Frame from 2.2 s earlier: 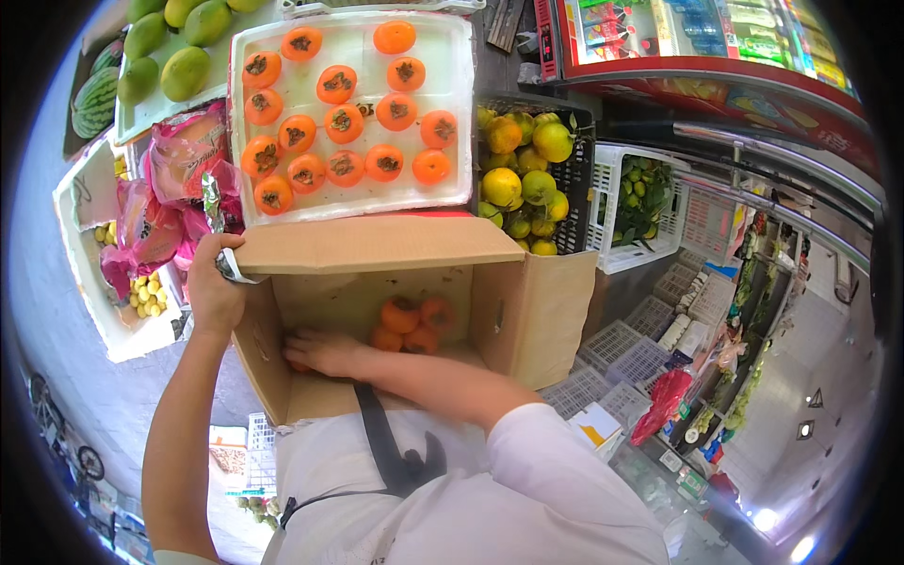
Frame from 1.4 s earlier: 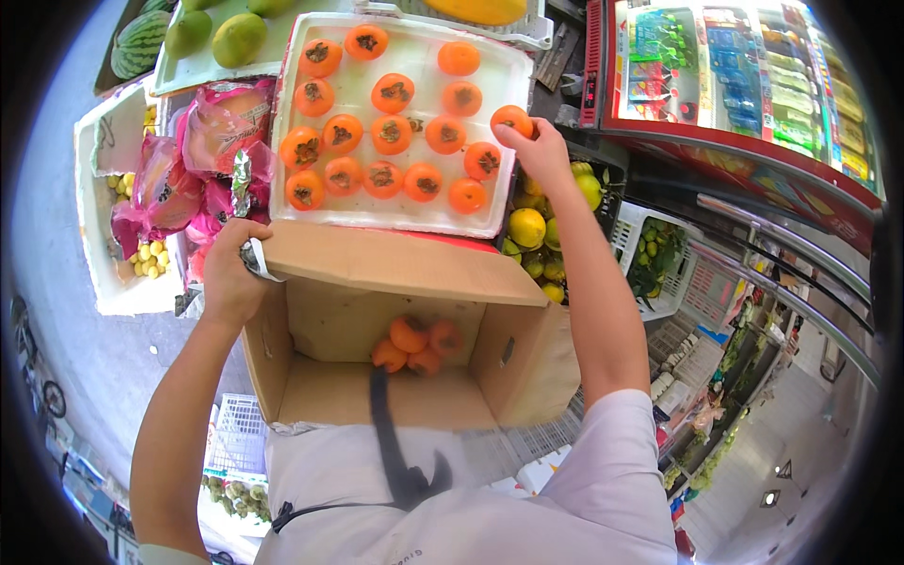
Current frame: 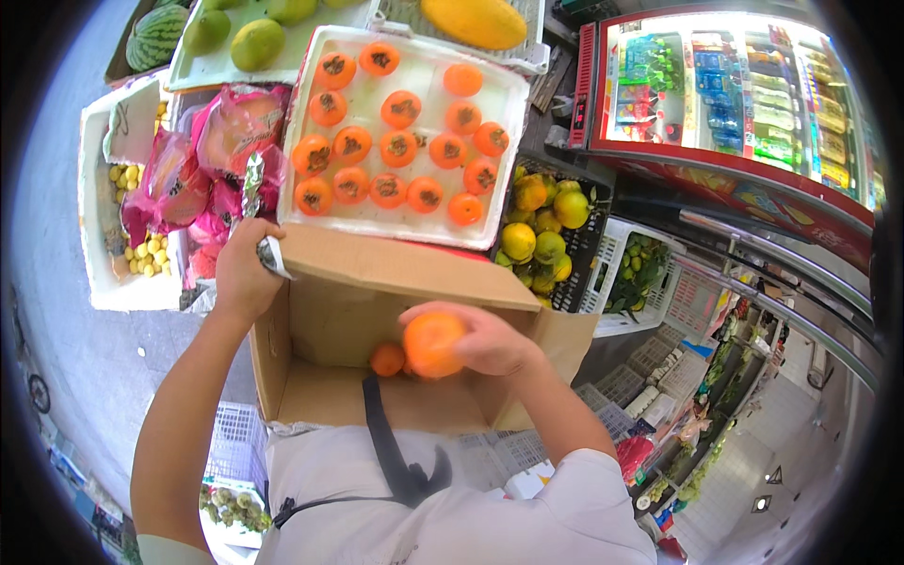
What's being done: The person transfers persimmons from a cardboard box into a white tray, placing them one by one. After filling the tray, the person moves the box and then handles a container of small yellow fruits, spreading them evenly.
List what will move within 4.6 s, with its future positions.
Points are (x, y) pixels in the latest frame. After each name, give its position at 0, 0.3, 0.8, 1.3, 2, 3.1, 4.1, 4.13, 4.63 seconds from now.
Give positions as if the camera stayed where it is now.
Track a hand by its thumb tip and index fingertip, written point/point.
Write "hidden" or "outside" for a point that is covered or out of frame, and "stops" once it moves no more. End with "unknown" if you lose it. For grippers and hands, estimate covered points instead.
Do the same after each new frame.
orange persimmon: (435, 343) (531, 129) (504, 108) stops
orange persimmon: (387, 359) (387, 359) (387, 359) (376, 361) (390, 381) (429, 108) (425, 85) stops
orange persimmon: (418, 365) (418, 365) (418, 365) (418, 365) (418, 365) (418, 365) (417, 360) (419, 359) (398, 303)
crumpled newspaper: (271, 256) (268, 258) (271, 258) (277, 249) (282, 248) (288, 264) (285, 247) (286, 247) (294, 253)
right hand: (448, 349)/(407, 318) (535, 105)/(532, 107) (496, 105)/(525, 103) (370, 364)/(375, 339) (381, 362)/(366, 376) (408, 129)/(429, 86) (430, 334)/(459, 321) (430, 334)/(458, 323) (395, 291)/(407, 272)

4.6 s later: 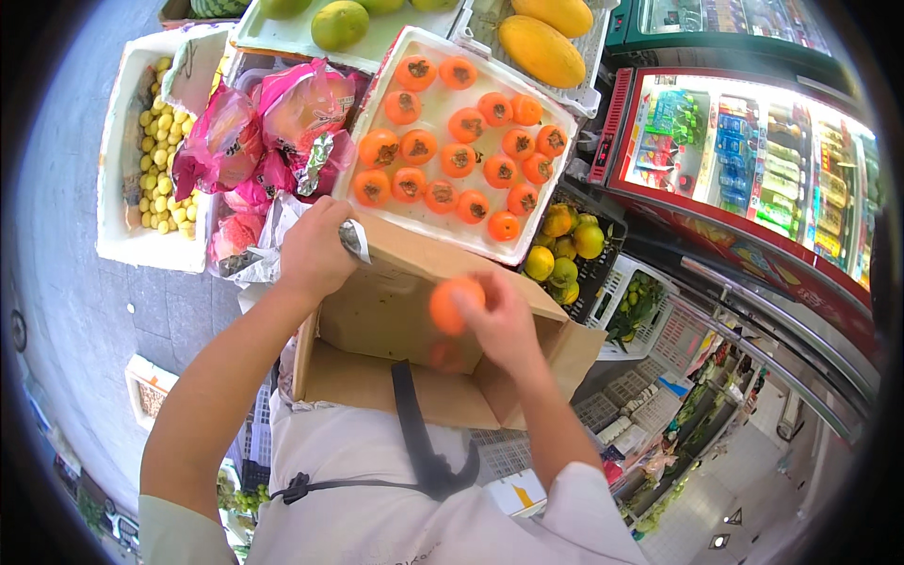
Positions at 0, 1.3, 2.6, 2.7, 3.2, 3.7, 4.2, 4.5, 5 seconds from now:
orange persimmon: (456, 304) (437, 112) (444, 103) stops
orange persimmon: (445, 355) (445, 355) (442, 355) (438, 352) (499, 223) (502, 73) stops
crumpled newspaper: (353, 240) (345, 239) (341, 231) (337, 229) (329, 235) (326, 239) (321, 232) (321, 226) (340, 216)
left hand: (349, 244)/(350, 221) (347, 243)/(348, 219) (343, 236)/(344, 211) (341, 236)/(341, 214) (335, 240)/(335, 216) (340, 240)/(334, 218) (338, 239)/(333, 215) (333, 233)/(332, 209) (348, 222)/(344, 203)
right hand: (451, 292)/(458, 277) (440, 128)/(456, 106) (434, 355)/(455, 342) (421, 361)/(435, 351) (499, 226)/(495, 195) (485, 88)/(509, 58) (511, 75)/(530, 57) (490, 327)/(499, 311) (446, 295)/(493, 299)

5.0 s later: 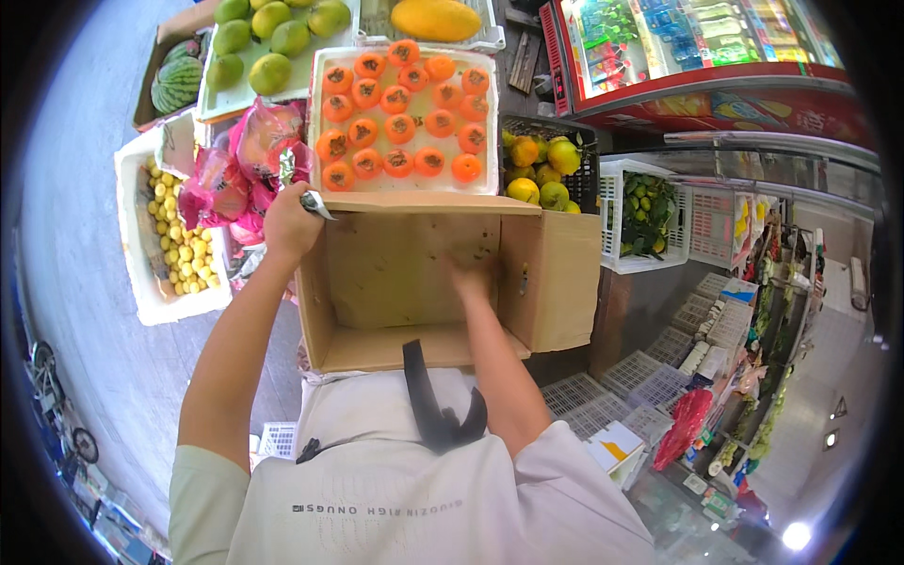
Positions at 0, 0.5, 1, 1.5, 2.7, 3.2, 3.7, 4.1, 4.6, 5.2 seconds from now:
crumpled newspaper: (314, 205) (294, 238) (263, 380) (274, 372) (164, 370) (148, 301) (278, 212) (272, 190) (280, 185) (282, 188)
brown paper liner sheet: (412, 271) (412, 271) (408, 274) (404, 364) (142, 346) (184, 279) (297, 213) (293, 210) (300, 198) (299, 208)
left hand: (321, 207)/(314, 194) (281, 249)/(282, 217) (265, 380)/(262, 373) (276, 372)/(274, 372) (168, 374)/(157, 340) (175, 274)/(161, 262) (342, 214)/(312, 178) (320, 219)/(306, 183) (298, 204)/(309, 184) (302, 211)/(307, 182)
right hand: (444, 254)/(495, 246) (456, 236)/(492, 239) (380, 238)/(389, 201) (460, 360)/(450, 356) (171, 377)/(164, 368) (266, 357)/(270, 303) (427, 242)/(448, 222) (448, 232)/(471, 212) (439, 217)/(449, 207) (452, 267)/(440, 268)

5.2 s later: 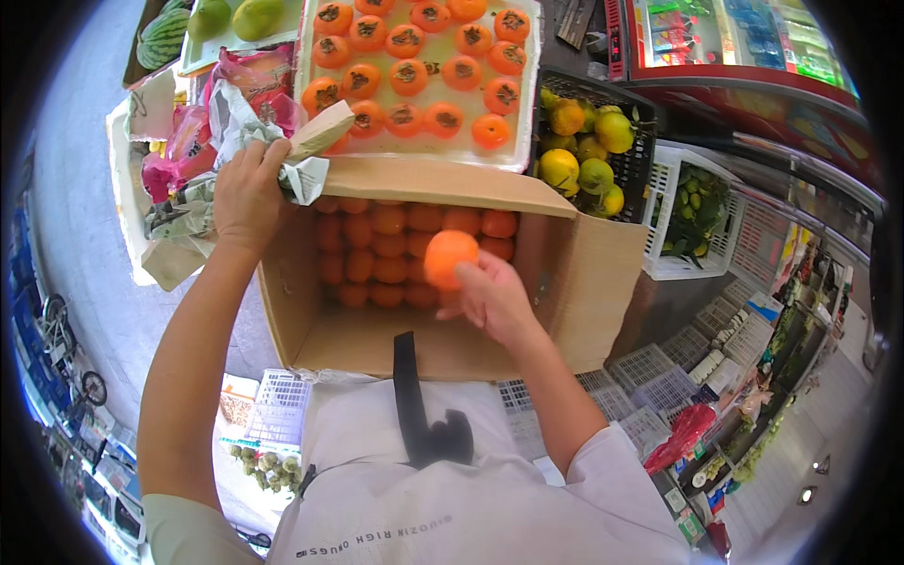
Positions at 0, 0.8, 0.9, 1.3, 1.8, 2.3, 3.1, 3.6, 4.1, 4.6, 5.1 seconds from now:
crumpled newspaper: (254, 153) (249, 152) (243, 152) (248, 160) (252, 157) (250, 153) (271, 169) (278, 169) (267, 147) stops
brown paper liner sheet: (254, 191) (261, 184) (262, 179) (297, 160) (306, 152) (308, 145) (290, 135) (312, 134) (321, 138) stops
orange persimmon: (451, 260) (513, 260) (551, 187) (548, 26) (523, 1) stops
orange persimmon: hidden hidden hidden hidden hidden hidden hidden hidden (491, 266) (483, 100) (538, 156)
left hand: (280, 177)/(284, 144) (274, 174)/(286, 150) (271, 175)/(284, 152) (278, 184)/(286, 155) (283, 189)/(283, 154) (278, 183)/(281, 150) (272, 181)/(265, 129) (284, 172)/(283, 140) (288, 179)/(283, 148) stops
right hand: (455, 265)/(443, 258) (556, 268)/(495, 190) (581, 185)/(534, 134) (523, 27)/(557, 9) (496, 2)/outside (570, 150)/(573, 123) (483, 209)/(510, 193) (477, 199)/(492, 180) (480, 298)/(452, 204) (491, 121)/(482, 81) (537, 176)/(539, 142)

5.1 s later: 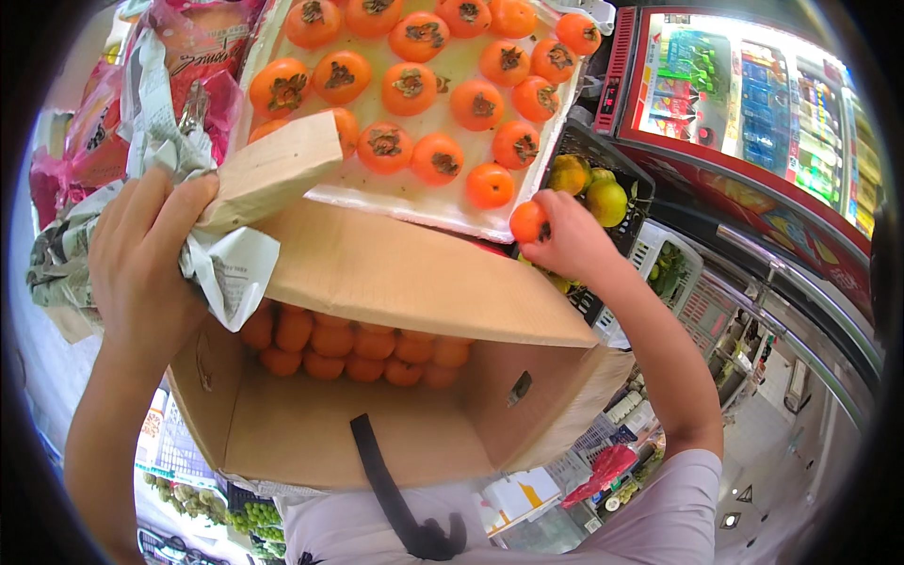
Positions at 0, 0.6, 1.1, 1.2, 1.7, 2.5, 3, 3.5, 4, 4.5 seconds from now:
crumpled newspaper: (172, 177) (176, 176) (177, 177) (177, 176) (176, 164) (170, 169) (170, 168) (177, 163) (163, 158) (165, 156)
brown paper liner sheet: (266, 177) (260, 177) (258, 170) (255, 166) (275, 162) (276, 169) (276, 169) (281, 163) (276, 160) (260, 160)
orange persimmon: (531, 222) (503, 212) stops
orange persimmon: hidden hidden hidden hidden hidden (470, 460) (439, 130) (447, 120) stops
left hand: (207, 233)/(200, 182) (200, 232)/(200, 181) (194, 220)/(202, 173) (193, 221)/(197, 175) (224, 226)/(212, 179) (217, 232)/(209, 188) (217, 231)/(207, 188) (210, 223)/(211, 181) (216, 225)/(216, 180) (198, 217)/(211, 179)
right hand: (527, 247)/(536, 205) (512, 237)/(509, 197) (561, 234)/(577, 190) (595, 319)/(609, 292) (416, 303)/(436, 261) (504, 462)/(414, 406) (436, 149)/(455, 103) (451, 142)/(465, 84) (383, 269)/(412, 247) (403, 281)/(407, 264)

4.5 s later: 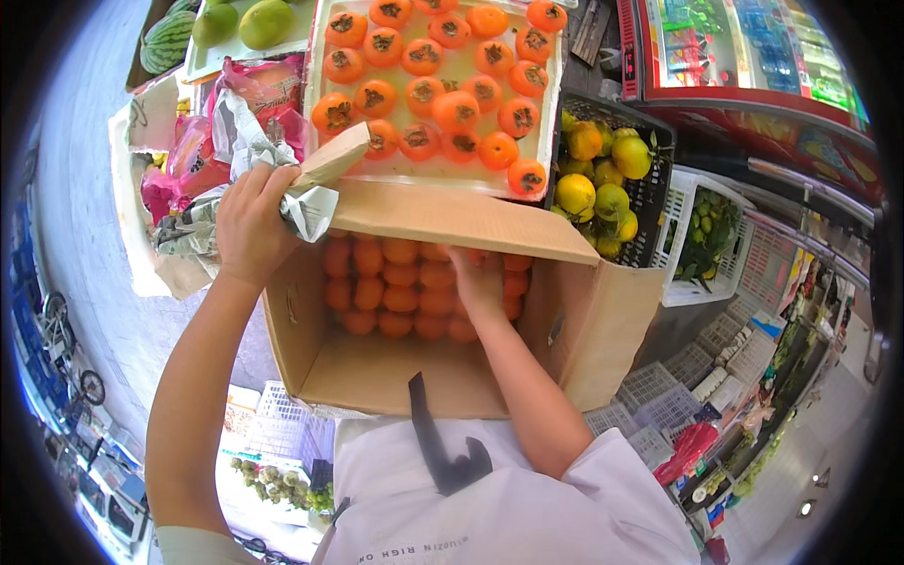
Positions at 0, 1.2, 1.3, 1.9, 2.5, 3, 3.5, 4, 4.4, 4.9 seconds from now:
crumpled newspaper: (261, 164) (257, 169) (256, 169) (259, 160) (257, 159) (254, 189) (254, 190) (252, 181) stops
brown paper liner sheet: (328, 160) (332, 164) (331, 163) (337, 155) (335, 155) (344, 174) stops
orange persimmon: hidden hidden hidden hidden hidden (466, 328) (414, 75) (399, 69) stops
left hand: (289, 201)/(296, 174) (296, 209)/(296, 179) (295, 209)/(295, 178) (294, 198)/(298, 170) (298, 198)/(295, 170) (308, 219)/(310, 203) (317, 218)/(310, 192) (308, 213)/(301, 192) (312, 209)/(296, 190) (318, 210)/(299, 186)
right hand: (451, 240)/(457, 230) (468, 82)/(463, 47) (468, 81)/(465, 48) (428, 361)/(412, 336) (391, 210)/(411, 183) (531, 338)/(418, 278) (410, 100)/(416, 52) (405, 145)/(416, 132) (364, 234)/(368, 206) (366, 266)/(384, 215)

